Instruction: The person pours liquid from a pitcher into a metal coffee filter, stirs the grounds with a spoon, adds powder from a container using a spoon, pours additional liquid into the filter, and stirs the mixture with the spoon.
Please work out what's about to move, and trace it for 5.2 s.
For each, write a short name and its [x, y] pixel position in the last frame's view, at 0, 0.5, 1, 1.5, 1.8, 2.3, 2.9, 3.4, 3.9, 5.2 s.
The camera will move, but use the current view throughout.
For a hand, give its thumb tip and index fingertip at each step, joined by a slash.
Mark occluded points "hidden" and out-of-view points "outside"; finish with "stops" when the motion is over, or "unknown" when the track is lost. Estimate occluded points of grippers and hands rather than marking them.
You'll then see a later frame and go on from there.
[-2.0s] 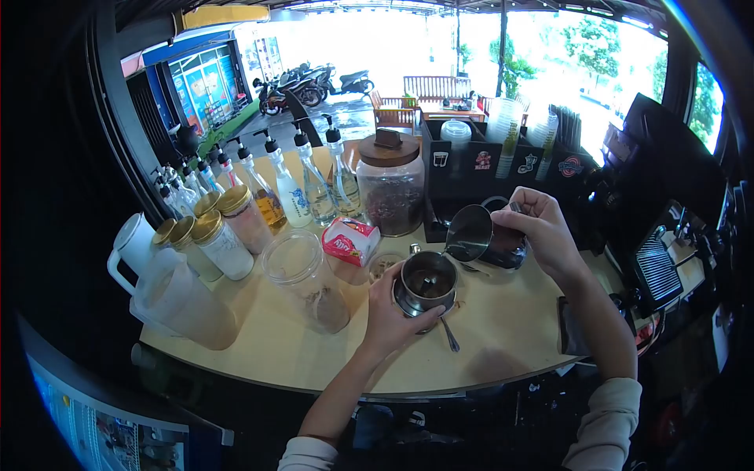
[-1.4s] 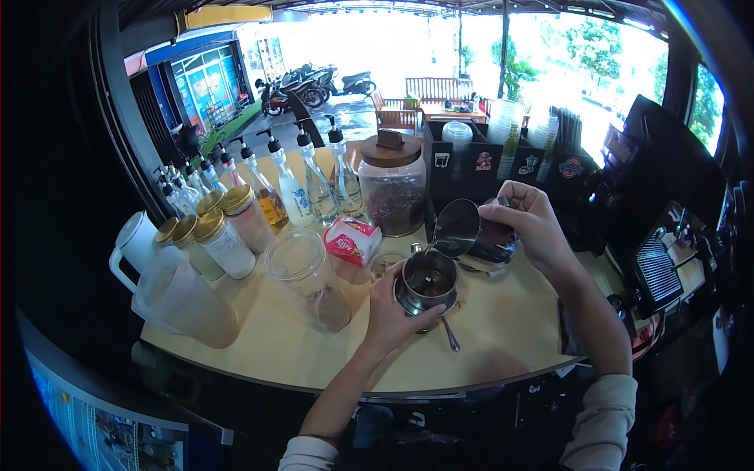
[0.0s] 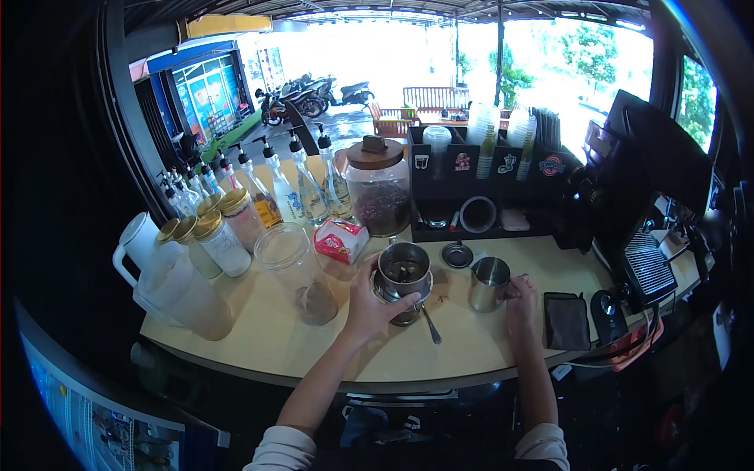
metal spoon: [430, 323] [429, 320] [424, 308] [427, 305] [444, 285] [418, 257] [415, 264] [417, 262] [422, 256] [415, 263]
left hand: [418, 295]/[388, 256] [418, 297]/[389, 258] [424, 292]/[390, 253] [423, 286]/[393, 241] [413, 282]/[390, 231] [415, 288]/[405, 234] [410, 291]/[403, 232] [414, 295]/[407, 236] [410, 294]/[407, 238] [420, 296]/[397, 238]
right hand: [512, 276]/[519, 287] [444, 321]/[446, 311] [425, 311]/[436, 310] [436, 316]/[441, 307] [458, 303]/[458, 295] [438, 273]/[434, 260] [437, 280]/[432, 275] [440, 272]/[434, 267] [446, 264]/[435, 260] [428, 280]/[426, 273]

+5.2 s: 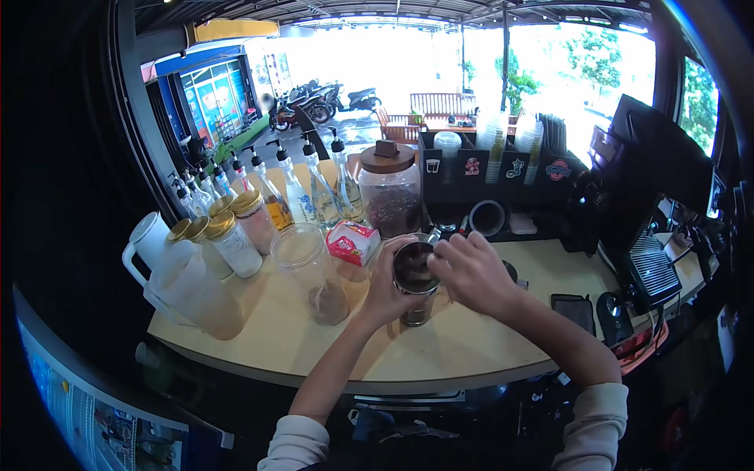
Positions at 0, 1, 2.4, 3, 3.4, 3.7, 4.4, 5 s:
metal spoon: [430, 261] [432, 256] [432, 240] [436, 254] [438, 260] [440, 262] [429, 267] [429, 259]
left hand: [433, 295]/[411, 239] [421, 288]/[412, 233] [428, 283]/[405, 231] [434, 281]/[408, 233] [433, 279]/[407, 235] [434, 281]/[408, 235] [429, 290]/[409, 237] [427, 291]/[408, 236]
right hand: [442, 278]/[440, 271] [451, 270]/[445, 265] [459, 258]/[448, 241] [457, 274]/[450, 253] [455, 288]/[449, 269] [457, 289]/[451, 270] [454, 288]/[438, 260] [455, 280]/[436, 257]

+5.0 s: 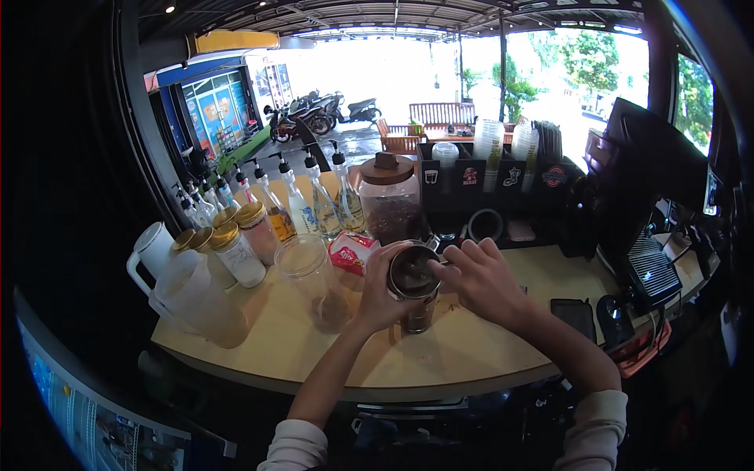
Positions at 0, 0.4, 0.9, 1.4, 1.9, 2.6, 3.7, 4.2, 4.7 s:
right hand: [453, 286]/[434, 265] [447, 296]/[429, 277] [443, 288]/[434, 271] [448, 283]/[439, 274] [449, 275]/[442, 272] [458, 264]/[444, 250] [447, 292]/[445, 282] [444, 296]/[432, 280] [447, 292]/[435, 274]

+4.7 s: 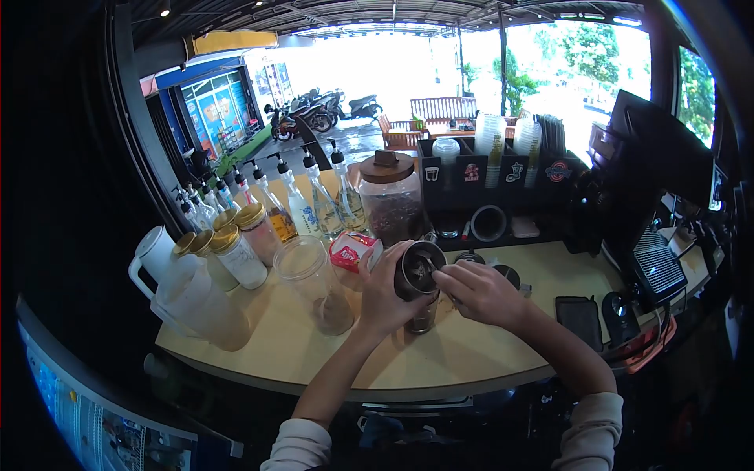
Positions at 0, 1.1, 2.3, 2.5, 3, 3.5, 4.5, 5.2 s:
metal spoon: [430, 268] [435, 280] [426, 285] [430, 281] [459, 264] [445, 268] [388, 269] [378, 260]
left hand: [436, 296]/[408, 243] [436, 294]/[412, 247] [425, 297]/[412, 244] [425, 297]/[411, 244] [429, 297]/[403, 244] [432, 300]/[405, 249] [397, 270]/[398, 264] [376, 260]/[376, 254]
right hand: [449, 294]/[435, 276] [450, 303]/[439, 292] [449, 310]/[434, 294] [453, 302]/[437, 287] [456, 270]/[451, 258] [445, 275]/[444, 265] [519, 272]/[522, 262] [522, 290]/[519, 296]

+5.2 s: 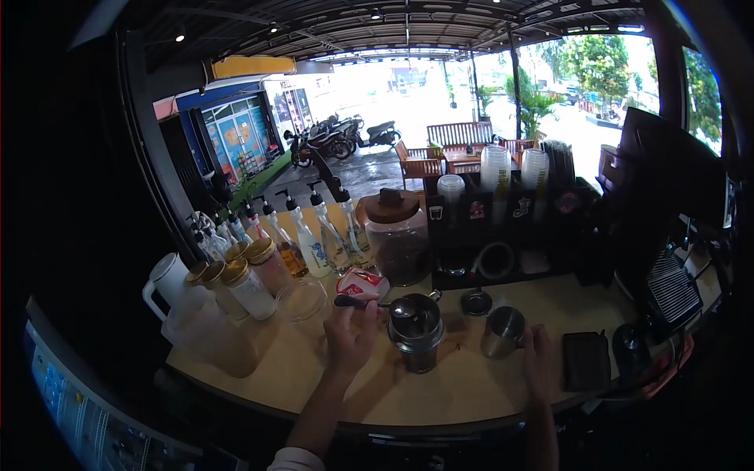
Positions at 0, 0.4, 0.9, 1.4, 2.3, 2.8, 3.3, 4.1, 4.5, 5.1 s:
stainless steel pitcher: [502, 332] [496, 330] [493, 314] [426, 277] [406, 270] [400, 272] [401, 273] [410, 272] [403, 278] [382, 275]
metal spoon: [373, 305] [370, 303] [380, 302] [370, 291] [374, 291] [374, 291] [361, 289] [363, 298] [372, 299] [380, 298]
left hand: [372, 305]/[372, 299] [372, 302]/[372, 294] [379, 299]/[379, 291] [370, 289]/[370, 280] [373, 289]/[372, 279] [373, 290]/[372, 279] [362, 289]/[361, 281] [364, 297]/[363, 285] [372, 298]/[371, 286] [378, 299]/[381, 286]
right hand: [526, 330]/[523, 336] [525, 330]/[526, 326] [530, 298]/[530, 302] [475, 247]/[489, 253] [447, 247]/[465, 248] [444, 248]/[464, 249] [445, 249]/[465, 249] [461, 244]/[486, 246] [465, 246]/[491, 248] [453, 241]/[477, 242]

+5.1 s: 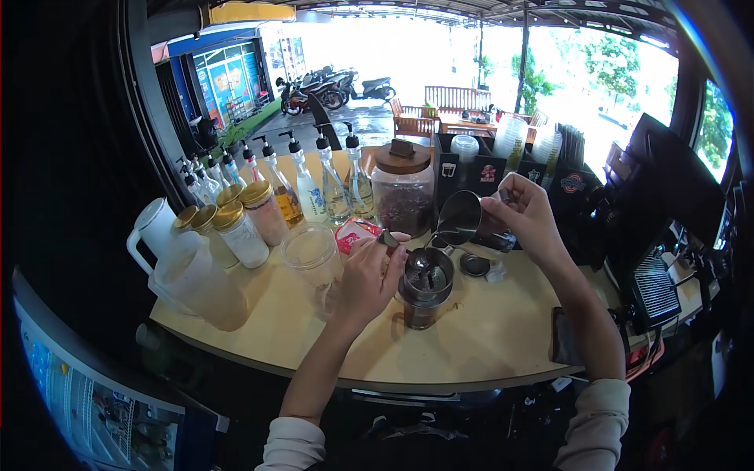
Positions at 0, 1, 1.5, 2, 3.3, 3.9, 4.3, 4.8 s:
stainless steel pitcher: [475, 223] [506, 293] [504, 299] stops
metal spoon: [403, 250] [412, 261] [428, 266] [460, 261] [457, 279] [463, 255] [448, 260] [454, 247]
left hand: [402, 250]/[404, 237] [407, 256]/[412, 249] [432, 261]/[434, 252] [430, 277]/[414, 235] [433, 292]/[424, 237] [427, 293]/[430, 239] stops
right hand: [481, 200]/[503, 205] [522, 283]/[528, 289] [508, 282]/[514, 257] [466, 268]/[462, 255] [455, 287]/[453, 278] [467, 255]/[458, 261] [452, 263]/[445, 266] [458, 244]/[452, 248]

